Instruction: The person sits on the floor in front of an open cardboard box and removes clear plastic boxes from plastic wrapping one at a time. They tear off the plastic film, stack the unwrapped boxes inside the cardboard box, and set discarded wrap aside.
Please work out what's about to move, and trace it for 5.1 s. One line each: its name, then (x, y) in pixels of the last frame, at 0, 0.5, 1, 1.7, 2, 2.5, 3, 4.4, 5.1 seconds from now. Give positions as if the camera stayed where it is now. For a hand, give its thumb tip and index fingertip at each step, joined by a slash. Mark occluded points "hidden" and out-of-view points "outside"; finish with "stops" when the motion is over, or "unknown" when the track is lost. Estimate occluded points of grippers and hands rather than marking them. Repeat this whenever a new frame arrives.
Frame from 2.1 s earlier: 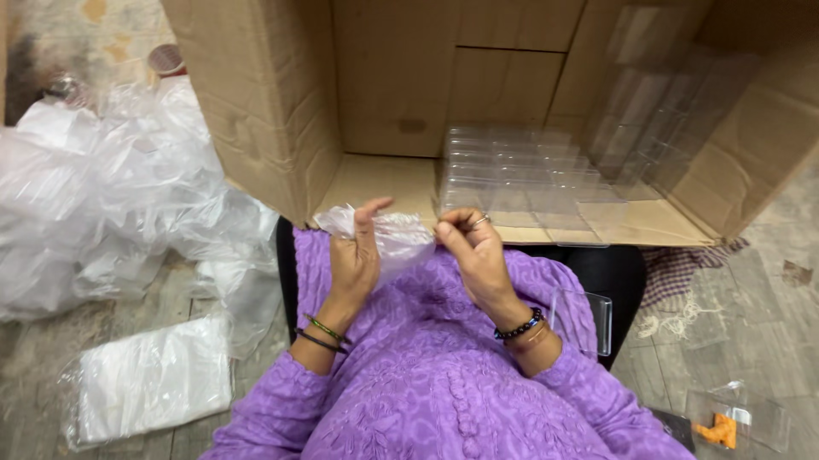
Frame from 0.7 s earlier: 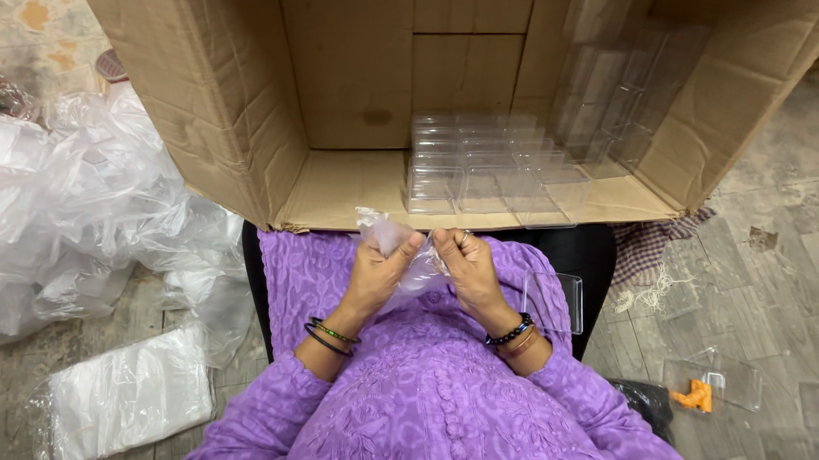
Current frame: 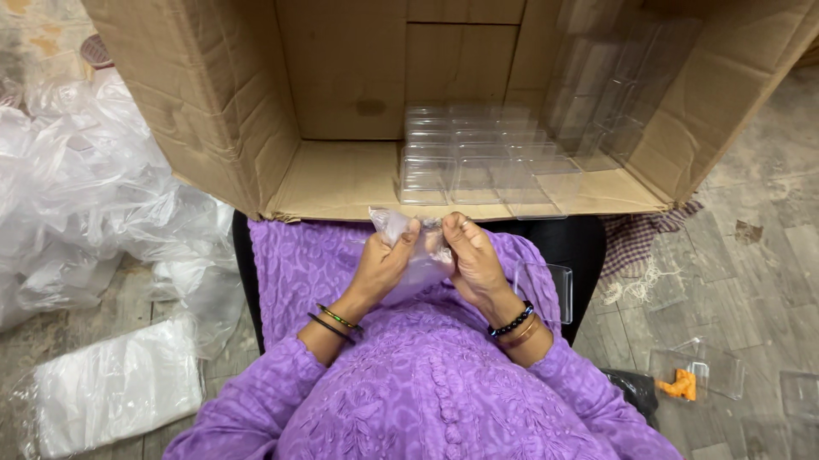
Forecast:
thin clear plastic bag: (407, 245) (487, 167) (440, 206) (147, 244) (168, 195) (275, 221) (314, 214) (346, 229) (351, 182)
thin clear plastic bag: hidden (524, 217) (473, 258) (137, 190) (88, 137) hidden hidden hidden hidden
thin clear plastic bag: hidden hidden hidden hidden hidden hidden (377, 238) (360, 287) (395, 244)
clear plastic box: (526, 189) (506, 214) (494, 229) (118, 192) (71, 143) hidden hidden hidden hidden
clear plastic box: (425, 183) (425, 183) (425, 183) (425, 183) (425, 183) (425, 183) (425, 183) (425, 183) (407, 208)
left hand: (415, 225)/(420, 245) (505, 179)/(504, 175) (454, 205)/(468, 213) (111, 207)/(133, 238) (89, 132)/(98, 162) (279, 198)/(299, 165) (321, 197)/(356, 180) (372, 236)/(381, 252) (377, 183)/(384, 199)
right hand: (449, 224)/(444, 233) (578, 187)/(576, 189) (526, 212)/(518, 212) (380, 236)/(383, 232) (401, 234)/(407, 233) (346, 224)/(339, 197) (391, 221)/(384, 212) (421, 226)/(416, 237) (443, 193)/(438, 207)

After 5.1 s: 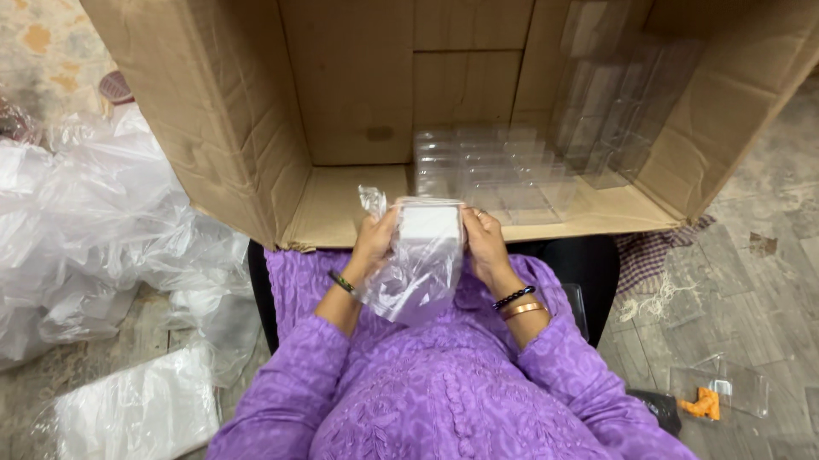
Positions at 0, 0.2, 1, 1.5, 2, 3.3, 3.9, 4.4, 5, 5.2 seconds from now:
thin clear plastic bag: (372, 202) (359, 220) (162, 251) (283, 238) (376, 256) (406, 261) (406, 266) (409, 271) (477, 241) (477, 194)
thin clear plastic bag: (417, 262) (400, 265) (110, 197) hidden hidden hidden hidden hidden hidden hidden
clear plastic box: (429, 226) (419, 239) (113, 202) hidden hidden hidden hidden hidden hidden hidden
left hand: (398, 202)/(404, 217) (389, 225)/(400, 227) (108, 186)/(137, 224) (267, 221)/(304, 205) (363, 220)/(387, 205) (415, 249)/(419, 243) (421, 253)/(420, 254) (420, 255)/(431, 245) (453, 187)/(449, 181) (460, 182)/(457, 168)
right hand: (464, 210)/(459, 224) (447, 217)/(448, 226) (406, 247)/(409, 247) (348, 261)/(345, 227) (398, 244)/(391, 239) (443, 246)/(440, 247) (444, 252)/(441, 251) (448, 250)/(445, 260) (517, 191)/(517, 183) (511, 190)/(510, 176)

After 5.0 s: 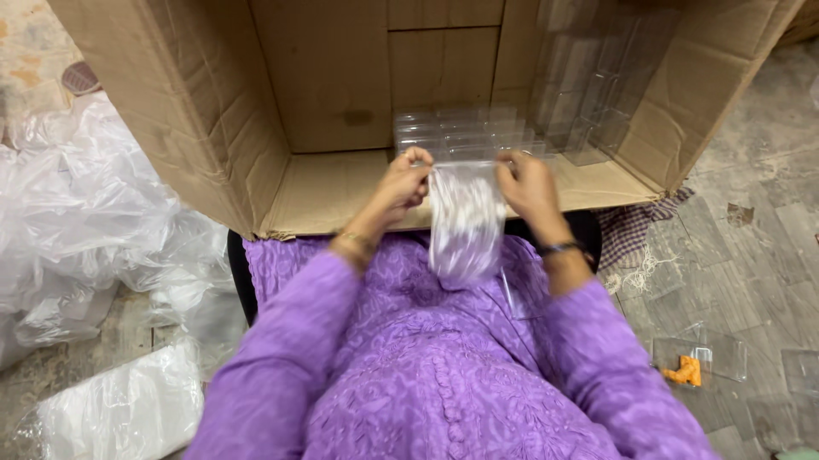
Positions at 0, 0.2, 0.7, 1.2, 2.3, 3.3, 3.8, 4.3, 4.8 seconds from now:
thin clear plastic bag: (465, 221) (463, 175) (454, 144) (297, 275) (164, 212) hidden hidden hidden hidden
clear plastic box: (468, 194) (464, 186) (467, 180) (308, 277) (164, 223) hidden hidden hidden hidden
wrapped packet of white plastic bags: (122, 409) (122, 409) (122, 409) (122, 409) (122, 409) (113, 400) (167, 263) (315, 302) (287, 282)
left hand: (437, 168)/(434, 162) (445, 163)/(442, 149) (440, 170)/(441, 164) (250, 268)/(273, 277) (112, 214)/(139, 211) (175, 381)/(166, 382) (132, 391)/(149, 358) (288, 310)/(262, 307) (252, 289)/(244, 297)
right hand: (502, 169)/(501, 161) (496, 169)/(495, 156) (499, 155)/(499, 166) (329, 248)/(323, 265) (243, 261)/(239, 238) (283, 272)/(270, 257) (306, 201)/(280, 228) (398, 243)/(385, 245) (374, 229)/(378, 218)

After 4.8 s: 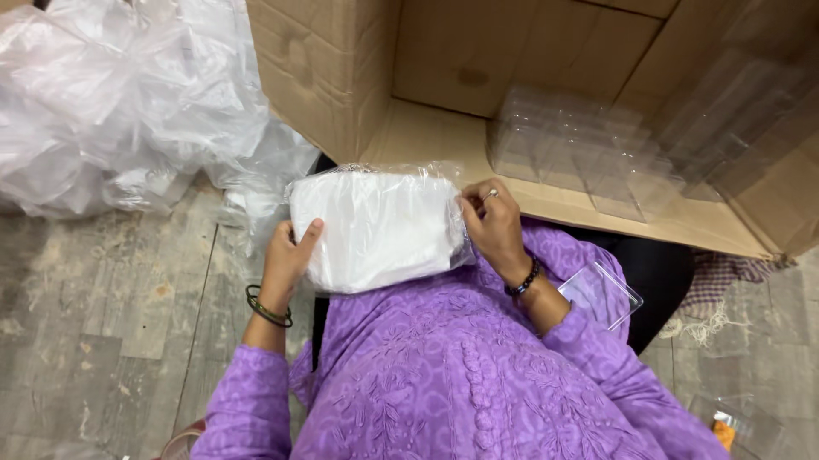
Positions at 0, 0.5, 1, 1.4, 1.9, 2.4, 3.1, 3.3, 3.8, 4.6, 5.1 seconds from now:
wrapped packet of white plastic bags: (377, 229) (374, 232) (379, 230) (379, 226) (378, 226) (369, 230) (227, 308) stops
bundle of white plastic bags: hidden hidden hidden hidden (478, 195) (496, 192) (472, 229) (478, 231) (450, 161) (412, 165) (419, 222)
left hand: (319, 221)/(307, 226) (322, 224)/(312, 234) (321, 222)/(310, 231) (316, 216)/(313, 226) (317, 223)/(318, 218) (306, 230)/(301, 208) (286, 223)/(263, 182) (465, 245)/(487, 220) (438, 153)/(438, 140) (366, 170)/(380, 156) (365, 145)/(359, 155)
right hand: (457, 201)/(464, 191) (427, 199)/(435, 189) (441, 214)/(449, 208) (445, 211)/(458, 206) (463, 200)/(458, 190) (510, 169)/(504, 169) (484, 189)/(476, 184) (456, 187)/(456, 180) (473, 258)/(536, 207) (462, 196)/(464, 175) (460, 242)/(449, 231)

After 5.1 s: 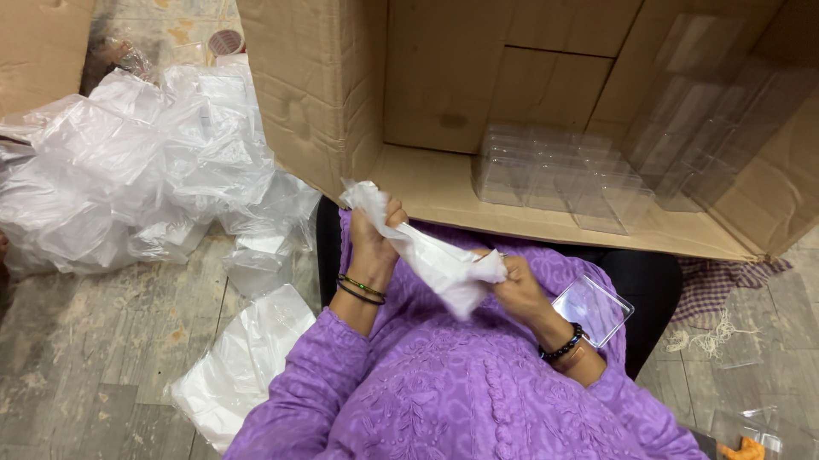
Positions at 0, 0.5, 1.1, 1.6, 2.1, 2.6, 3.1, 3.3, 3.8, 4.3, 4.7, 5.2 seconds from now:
bundle of white plastic bags: (433, 258) (445, 240) (471, 314) (682, 188) (479, 212) (463, 237) (557, 181) (449, 201) (484, 247) (500, 199) (481, 211) (495, 211)
left hand: (375, 188)/(370, 198) (384, 161)/(387, 166) (508, 310)/(499, 307) (340, 185)/(357, 191) (491, 186)/(512, 205) (426, 171)/(444, 204) (406, 185)/(457, 203) (475, 198)/(493, 220) (389, 140)/(410, 149) (494, 201)/(517, 202) (479, 178)/(495, 183) (467, 175)/(486, 173)
right hand: (474, 275)/(462, 265) (490, 287)/(483, 285) (536, 320)/(530, 295) (677, 272)/(665, 259) (537, 292)/(530, 277) (512, 313)/(519, 299) (583, 251)/(578, 243) (501, 263)/(496, 266) (536, 312)/(534, 311) (515, 261)/(510, 239) (512, 275)/(530, 236) (550, 246)/(538, 230)

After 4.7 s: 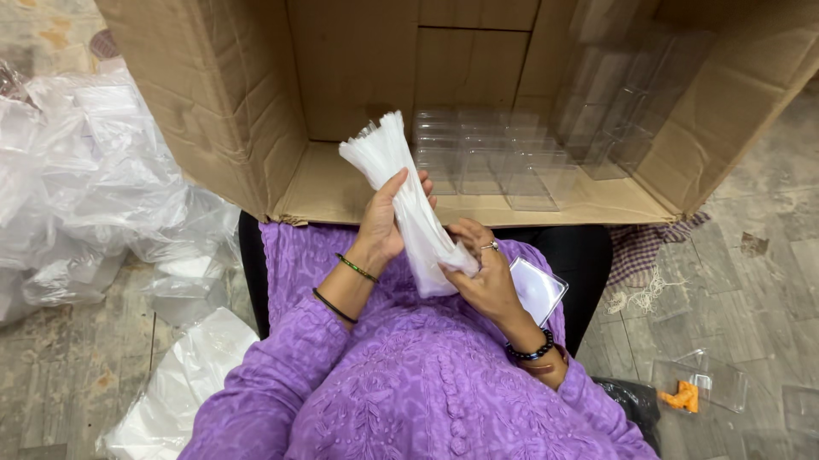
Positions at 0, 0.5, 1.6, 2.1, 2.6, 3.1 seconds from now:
bundle of white plastic bags: (409, 204) (423, 203) (435, 207) (442, 223) (440, 252) (446, 260)
left hand: (403, 171)/(422, 173) (390, 169)/(412, 164) (428, 169)/(436, 176) (433, 189)/(435, 197) (448, 214)/(448, 203) (454, 220)/(458, 226)
right hand: (446, 265)/(459, 224) (478, 232)/(467, 216) (459, 191)/(456, 180) (470, 186)/(475, 180) (477, 217)/(473, 218) (484, 220)/(480, 227)

